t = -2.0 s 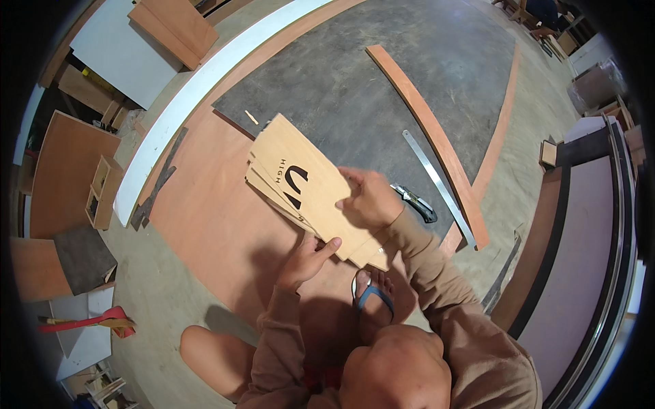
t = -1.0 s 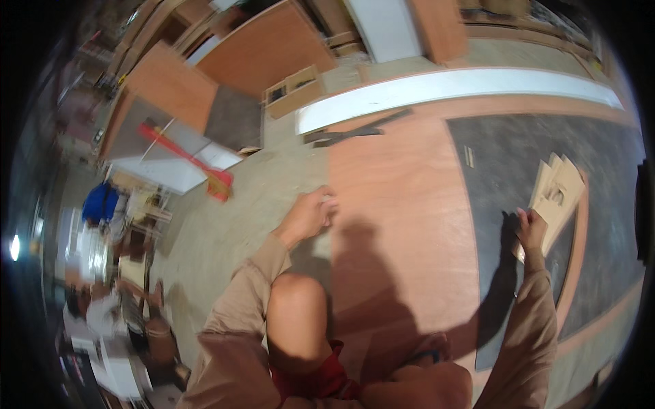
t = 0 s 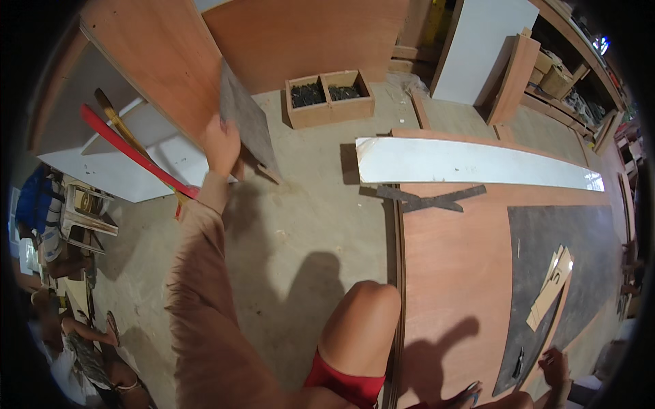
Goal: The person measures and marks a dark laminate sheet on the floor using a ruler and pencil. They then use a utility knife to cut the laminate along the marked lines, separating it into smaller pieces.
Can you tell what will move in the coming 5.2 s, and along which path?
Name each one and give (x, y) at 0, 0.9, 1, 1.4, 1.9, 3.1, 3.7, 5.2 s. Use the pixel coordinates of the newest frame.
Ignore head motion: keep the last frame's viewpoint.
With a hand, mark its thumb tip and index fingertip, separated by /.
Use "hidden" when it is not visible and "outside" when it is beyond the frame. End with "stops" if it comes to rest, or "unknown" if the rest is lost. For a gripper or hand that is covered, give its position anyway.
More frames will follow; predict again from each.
beige laminate template piece printed with U: hidden hidden hidden hidden hidden (542, 265) (557, 289) (491, 283)
dark laminate sheet with beige UNICA face: (246, 121) (388, 106) (385, 96) (426, 130) (449, 168) (454, 284) (444, 286) (444, 286)
right hand: (539, 362)/(544, 356) (448, 215)/(471, 186) (439, 207)/(450, 178) (486, 197)/(483, 180) (487, 239)/(483, 228) (523, 286)/(535, 298) (546, 309)/(551, 298) (480, 301)/(489, 294)

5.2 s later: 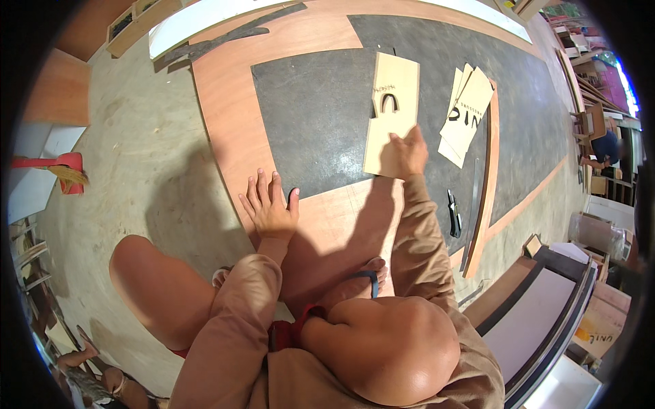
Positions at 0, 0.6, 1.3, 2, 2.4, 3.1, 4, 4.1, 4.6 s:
beige laminate template piece printed with U: (392, 113) (297, 134) (289, 133) (351, 106) (337, 145) (293, 169) (343, 115) (342, 100) (349, 98)
left hand: (294, 192)/(274, 175) (286, 192)/(272, 174) (286, 194)/(274, 176) (289, 192)/(277, 174) (282, 193)/(271, 178) (285, 204)/(272, 196) (281, 205)/(280, 179) (277, 206)/(276, 181) (278, 207)/(265, 185)
right hand: (385, 135)/(396, 127) (328, 151)/(342, 126) (331, 146)/(343, 120) (360, 133)/(375, 115) (363, 175)/(364, 170) (333, 192)/(336, 163) (360, 148)/(373, 129) (359, 126)/(374, 108) (358, 123)/(371, 109)

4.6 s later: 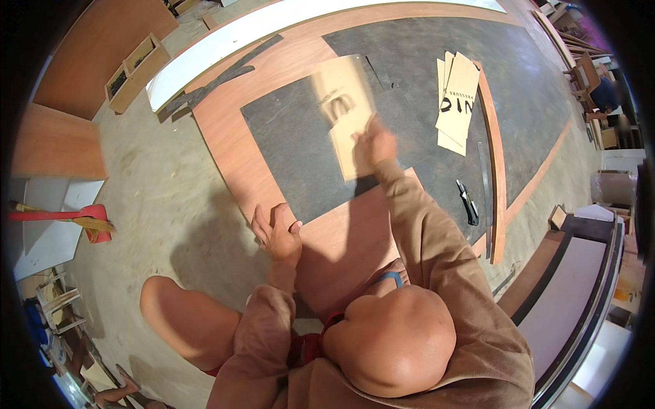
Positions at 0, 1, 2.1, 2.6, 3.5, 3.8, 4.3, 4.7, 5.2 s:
beige laminate template piece printed with U: (346, 112) (293, 152) (290, 155) stops
left hand: (298, 227)/(283, 208) (303, 225)/(294, 204) (308, 225)/(292, 203) (307, 225)/(292, 202) (304, 227)/(290, 205) (304, 225)/(289, 204) (282, 104)/(268, 90) (280, 96)/(275, 87) (279, 92)/(275, 87)
right hand: (359, 134)/(369, 119) (310, 171)/(327, 147) (306, 171)/(323, 148) (315, 186)/(326, 154) (323, 204)/(328, 171) (324, 201)/(329, 168) (330, 211)/(323, 169) (332, 212)/(324, 171) (331, 209)/(328, 174)

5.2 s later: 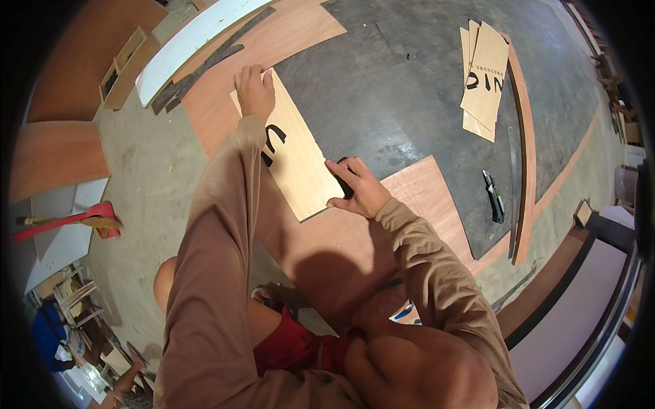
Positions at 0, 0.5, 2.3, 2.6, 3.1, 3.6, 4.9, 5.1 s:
yellow pencil: hidden hidden hidden (342, 85) (293, 80) (289, 79) (339, 172) (357, 202)
left hand: (269, 73)/(265, 68) (273, 70)/(266, 68) (297, 118)/(274, 97) (301, 118)/(279, 96) (298, 123)/(277, 97) (298, 124)/(278, 96) (294, 113)/(277, 93) (293, 112)/(276, 92)
right hand: (334, 203)/(327, 164) (332, 203)/(330, 182) unknown

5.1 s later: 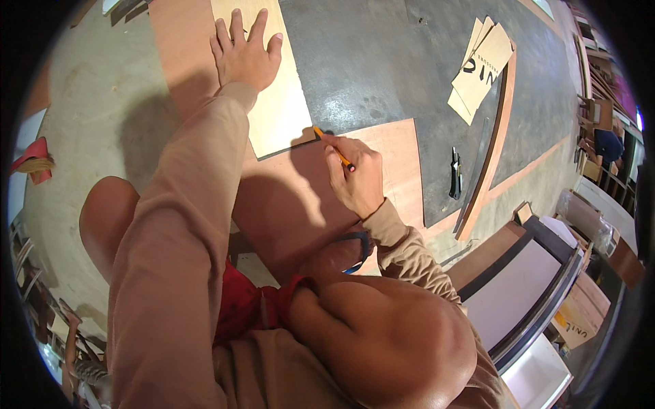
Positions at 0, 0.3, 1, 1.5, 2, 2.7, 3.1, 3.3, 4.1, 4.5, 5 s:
beige laminate template piece printed with U: (264, 72) (264, 72) (263, 68) (285, 71) (417, 133) (509, 87) (491, 77) stops
yellow pencil: (334, 148) (349, 162) (306, 133) (350, 165) (466, 218) (502, 149) (536, 243) (535, 345) hidden hidden hidden
left hand: (277, 35)/(265, 10) (284, 39)/(264, 9) (285, 39)/(254, 5) (275, 41)/(235, 14) (262, 73)/(243, 58) (307, 88)/(296, 66) (415, 181)/(417, 150) (389, 149)/(387, 128) (513, 287)/(522, 278) (509, 309)/(521, 299) (502, 297)/(517, 286)
right hand: (331, 150)/(329, 140) (346, 155)/(345, 160) (285, 152)/(312, 130) (326, 163)/(330, 150) (454, 207)/(451, 198) (491, 145)/(488, 143) (530, 248)/(534, 232) (544, 395)/(553, 390) (547, 395)/(548, 394) (527, 333)/(528, 324) (524, 328)/(527, 318)

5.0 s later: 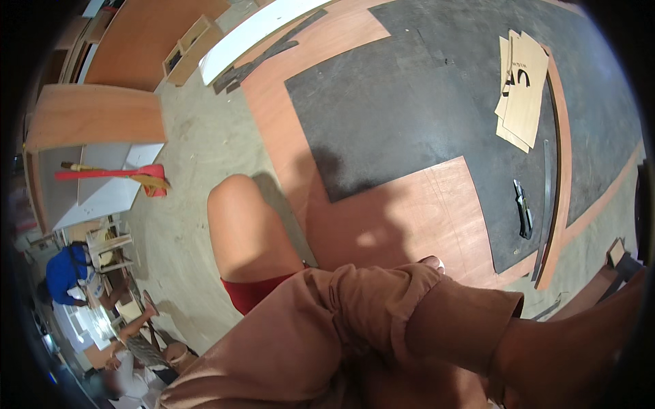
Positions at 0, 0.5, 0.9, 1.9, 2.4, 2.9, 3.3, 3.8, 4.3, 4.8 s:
long wooden straightedge plank: (564, 169) (564, 169) (564, 164) (587, 138) (577, 123) (534, 130) (432, 107) (343, 133) (344, 139) (350, 149)
left hand: (537, 326)/(559, 310) (525, 288)/(549, 270) (353, 133)/(350, 122) (342, 167)/(312, 164) (349, 132)/(350, 126) (319, 90)/(303, 75) (315, 91)/(306, 74) (296, 92)/(292, 78) (302, 92)/(294, 79) (304, 92)/(296, 76)

